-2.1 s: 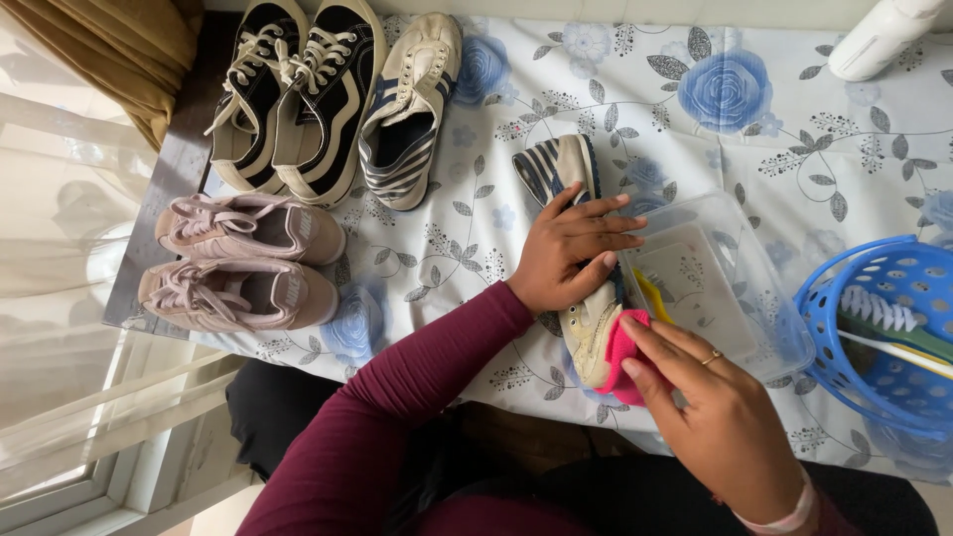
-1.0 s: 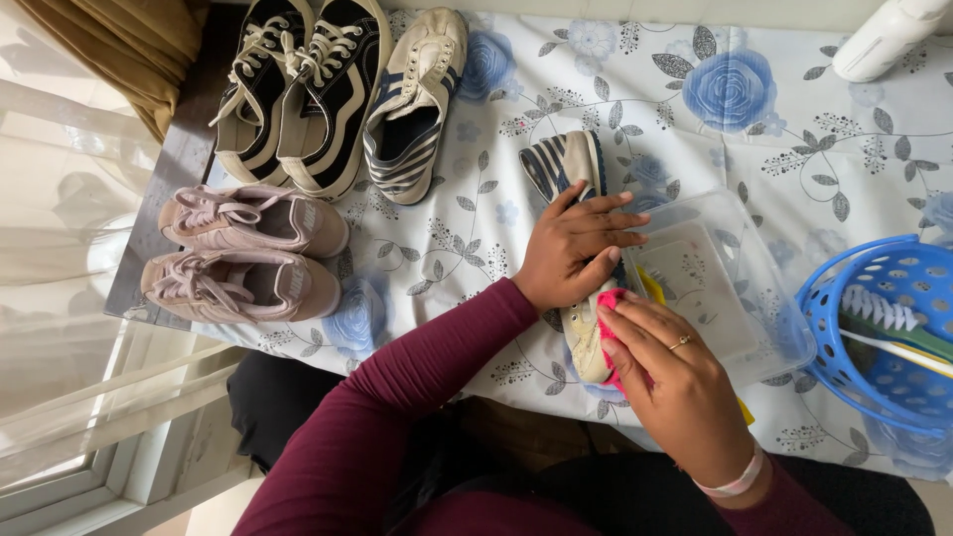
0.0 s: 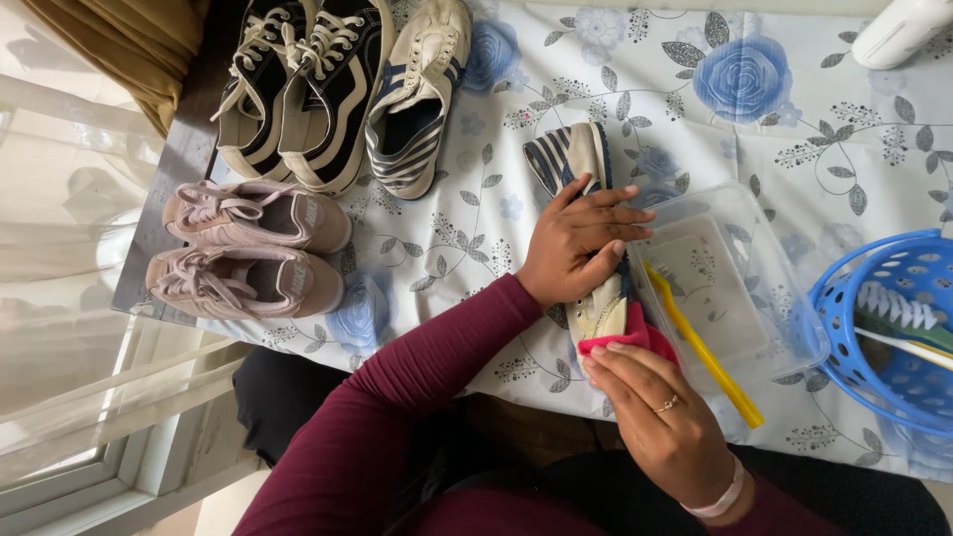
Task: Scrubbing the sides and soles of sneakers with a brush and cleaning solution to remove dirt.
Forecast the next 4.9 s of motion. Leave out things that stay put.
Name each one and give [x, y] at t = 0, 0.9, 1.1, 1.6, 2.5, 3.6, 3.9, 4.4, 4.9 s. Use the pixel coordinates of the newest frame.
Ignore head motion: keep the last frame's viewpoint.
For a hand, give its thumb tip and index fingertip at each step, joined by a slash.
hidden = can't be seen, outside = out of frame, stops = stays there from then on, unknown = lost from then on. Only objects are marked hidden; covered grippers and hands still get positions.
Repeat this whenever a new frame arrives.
pink cloth: [634, 338] [637, 359] [637, 361] [637, 340] [634, 364] [632, 335] [646, 363] stops
yellow toothbrush: [703, 348] [703, 348] [703, 348] [703, 348] [703, 348] [703, 348] [703, 348] [713, 331] [733, 308]
right hand: [594, 376]/[584, 361] [649, 362]/[619, 359] [652, 322]/[627, 309] [612, 376]/[585, 362] [654, 356]/[622, 343] [630, 372]/[622, 357] [672, 362]/[675, 310] [723, 357]/[702, 311] [749, 346]/[733, 293]

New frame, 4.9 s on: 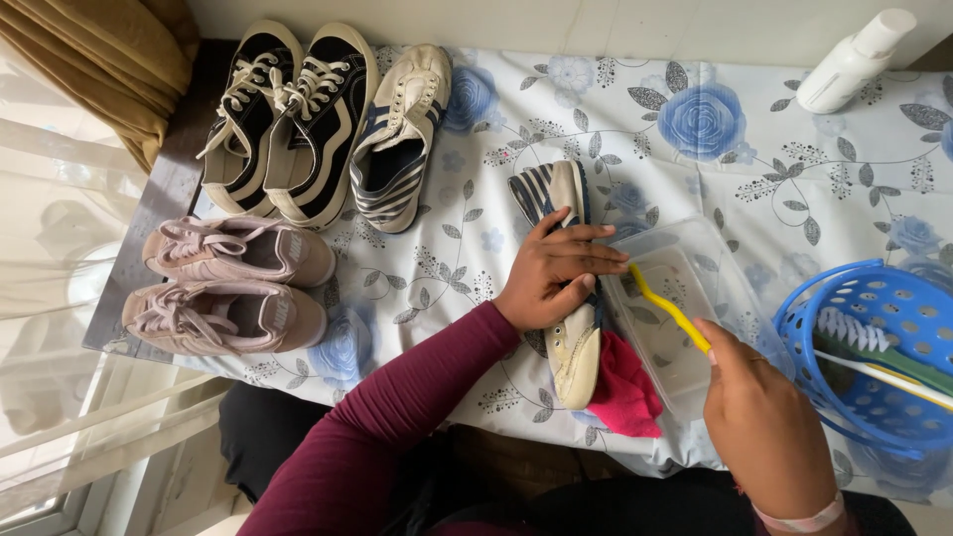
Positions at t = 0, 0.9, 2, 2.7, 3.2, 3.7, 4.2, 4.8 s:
yellow toothbrush: [697, 337] [686, 345] [690, 341] [705, 391] [693, 344] [692, 340] [676, 344] [689, 331]
right hand: [720, 372]/[702, 320] [711, 385]/[681, 336] [717, 374]/[697, 328] [731, 436]/[717, 375] [770, 370]/[677, 331] [711, 336]/[683, 330] [679, 335]/[650, 353] [686, 319]/[657, 347]

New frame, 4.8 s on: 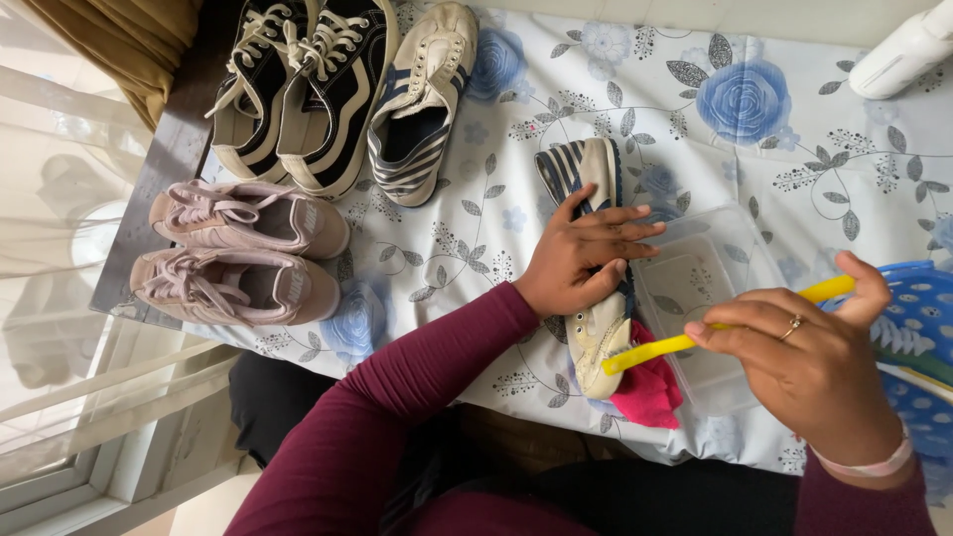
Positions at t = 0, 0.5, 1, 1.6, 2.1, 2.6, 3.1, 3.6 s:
yellow toothbrush: [730, 326] [756, 308] [738, 317] [750, 308] [742, 311] [746, 309] [763, 300] [765, 300]
right hand: [726, 313]/[693, 340] [755, 292]/[713, 323] [730, 309]/[699, 330] [759, 297]/[710, 322] [752, 300]/[705, 324] [760, 299]/[707, 318] [764, 296]/[721, 314] [762, 298]/[719, 312]

